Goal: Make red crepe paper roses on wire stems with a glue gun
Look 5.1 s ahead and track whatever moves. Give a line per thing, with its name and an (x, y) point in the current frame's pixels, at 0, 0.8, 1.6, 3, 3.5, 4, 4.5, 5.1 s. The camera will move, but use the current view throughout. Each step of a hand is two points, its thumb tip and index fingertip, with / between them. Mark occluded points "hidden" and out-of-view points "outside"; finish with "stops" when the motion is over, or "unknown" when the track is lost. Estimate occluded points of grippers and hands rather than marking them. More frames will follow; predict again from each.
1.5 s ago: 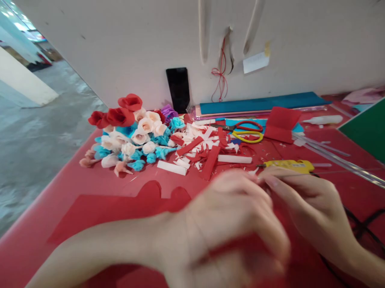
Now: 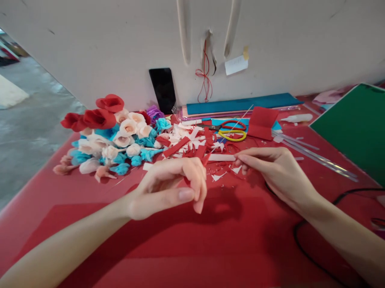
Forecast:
red paper rosebud on wire stem: (208, 158) (219, 164) (220, 166) (226, 175) (231, 178) (227, 183) (229, 190) (229, 195)
left hand: (201, 192)/(194, 204) (211, 184)/(209, 195) (209, 186)/(207, 194) (228, 223)/(224, 228) (208, 159)/(206, 172) (205, 155)/(212, 161) (223, 184)/(221, 186) (205, 161)/(205, 167)
right hand: (242, 157)/(238, 163) (227, 170)/(226, 164) (228, 170)/(231, 168) (225, 182)/(223, 178) (234, 175)/(233, 179) (227, 185)/(226, 181) (225, 195)/(225, 187) (227, 195)/(222, 191)

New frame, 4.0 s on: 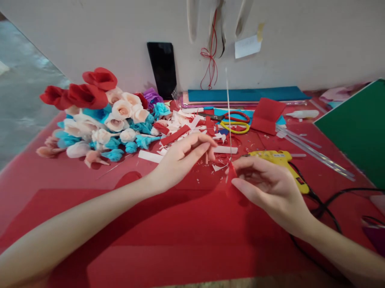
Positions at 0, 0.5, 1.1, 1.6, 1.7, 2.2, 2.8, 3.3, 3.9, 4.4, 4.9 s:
red paper rosebud on wire stem: (232, 176) (234, 184) (235, 189) (232, 186) (234, 186) (237, 182) (234, 149) (235, 148) (267, 146) (246, 145) (239, 149)
left hand: (209, 144)/(216, 152) (229, 177)/(227, 179) (211, 151)/(211, 157) (201, 138)/(190, 152) (211, 163)/(202, 166) (227, 188)/(224, 192) (224, 165)/(230, 161) (230, 173)/(231, 158) (228, 177)/(230, 177) (221, 171)/(213, 183) (215, 161)/(212, 168)
right hand: (232, 179)/(231, 174) (229, 189)/(229, 181) (230, 189)/(226, 184) (230, 186)/(227, 185) (230, 188)/(227, 188) (233, 182)/(228, 183) (242, 168)/(236, 159) (221, 182)/(216, 194) (226, 175)/(235, 187) (231, 169)/(236, 182) (231, 167)/(245, 192)

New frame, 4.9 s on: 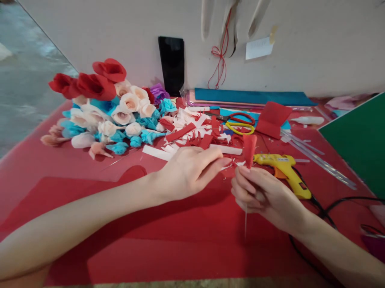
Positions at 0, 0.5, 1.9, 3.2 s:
red paper rosebud on wire stem: (249, 150) (246, 153) (181, 145) (210, 179)
red crepe paper petal: hidden (185, 174) (154, 185) (167, 178)
left hand: (224, 161)/(219, 167) (173, 166)/(184, 164) (148, 192)/(158, 193) (159, 178)/(168, 174)
right hand: (240, 167)/(252, 193) (223, 174)/(222, 170) (167, 158)/(162, 182) (196, 194)/(194, 221)

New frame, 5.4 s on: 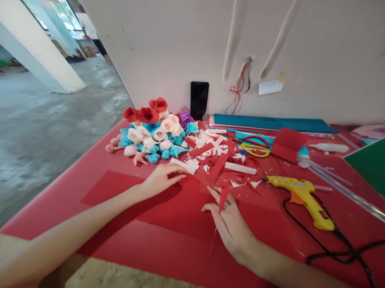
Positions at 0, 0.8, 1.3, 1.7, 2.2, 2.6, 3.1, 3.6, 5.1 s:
red paper rosebud on wire stem: (223, 198) (222, 209) (222, 208) (223, 205) (244, 189) (294, 190) (254, 197) (249, 196) (241, 180)
red crepe paper petal: (191, 183) (193, 188) (191, 184) (188, 185) (213, 186) (234, 176) (246, 186) (266, 205) (262, 188)
left hand: (185, 177)/(188, 169) (186, 179)/(190, 180) (185, 174)/(186, 175) (183, 175)/(184, 178) (205, 176)/(207, 177) (234, 178)/(238, 184) (254, 193)/(267, 204) (253, 196)/(265, 214) (258, 195)/(263, 198)
right hand: (213, 210)/(203, 213) (211, 225)/(202, 223) (212, 224)/(202, 222) (212, 220)/(202, 220) (230, 207)/(209, 193) (259, 203)/(230, 187) (243, 201)/(244, 218) (244, 221)/(249, 257) (262, 203)/(255, 207)

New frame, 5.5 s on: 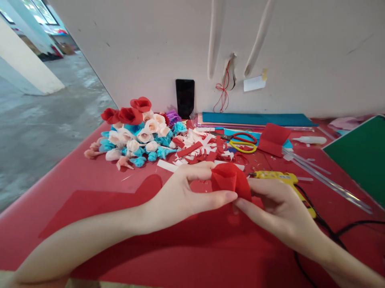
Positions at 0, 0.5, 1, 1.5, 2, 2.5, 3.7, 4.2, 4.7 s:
red paper rosebud on wire stem: (224, 179) (235, 175) (228, 192) (225, 209) (232, 217) (232, 220) (226, 203) (226, 202) (227, 211)
red crepe paper petal: (242, 185) (248, 181) (246, 197) (237, 215) (237, 223) (236, 224) (230, 210) (230, 209) (233, 219)
left hand: (237, 195)/(237, 200) (230, 190)/(238, 171) (235, 220)/(240, 193) (225, 217)/(250, 195) (237, 221)/(234, 228) (233, 219)/(230, 230) (219, 198)/(221, 207) (222, 198)/(221, 208) (223, 208)/(224, 218)
right hand: (233, 198)/(238, 211) (237, 194)/(233, 204) (238, 214)/(231, 216) (238, 220)/(232, 222) (238, 234)/(245, 233) (246, 236)/(248, 234) unknown

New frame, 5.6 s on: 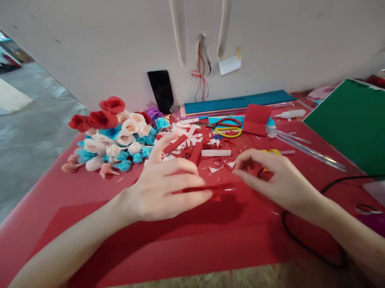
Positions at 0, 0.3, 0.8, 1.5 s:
red paper rosebud on wire stem: (211, 190) (211, 186) (198, 178) (197, 174)
red crepe paper petal: (215, 196) (216, 191) (202, 182) (201, 178)
left hand: (204, 187)/(207, 195) (204, 185)/(210, 190) (191, 179)/(195, 182) (191, 174)/(193, 177)
right hand: (238, 171)/(238, 172) (277, 157)/(279, 158) (277, 168)/(276, 162) (280, 167)/(281, 162)

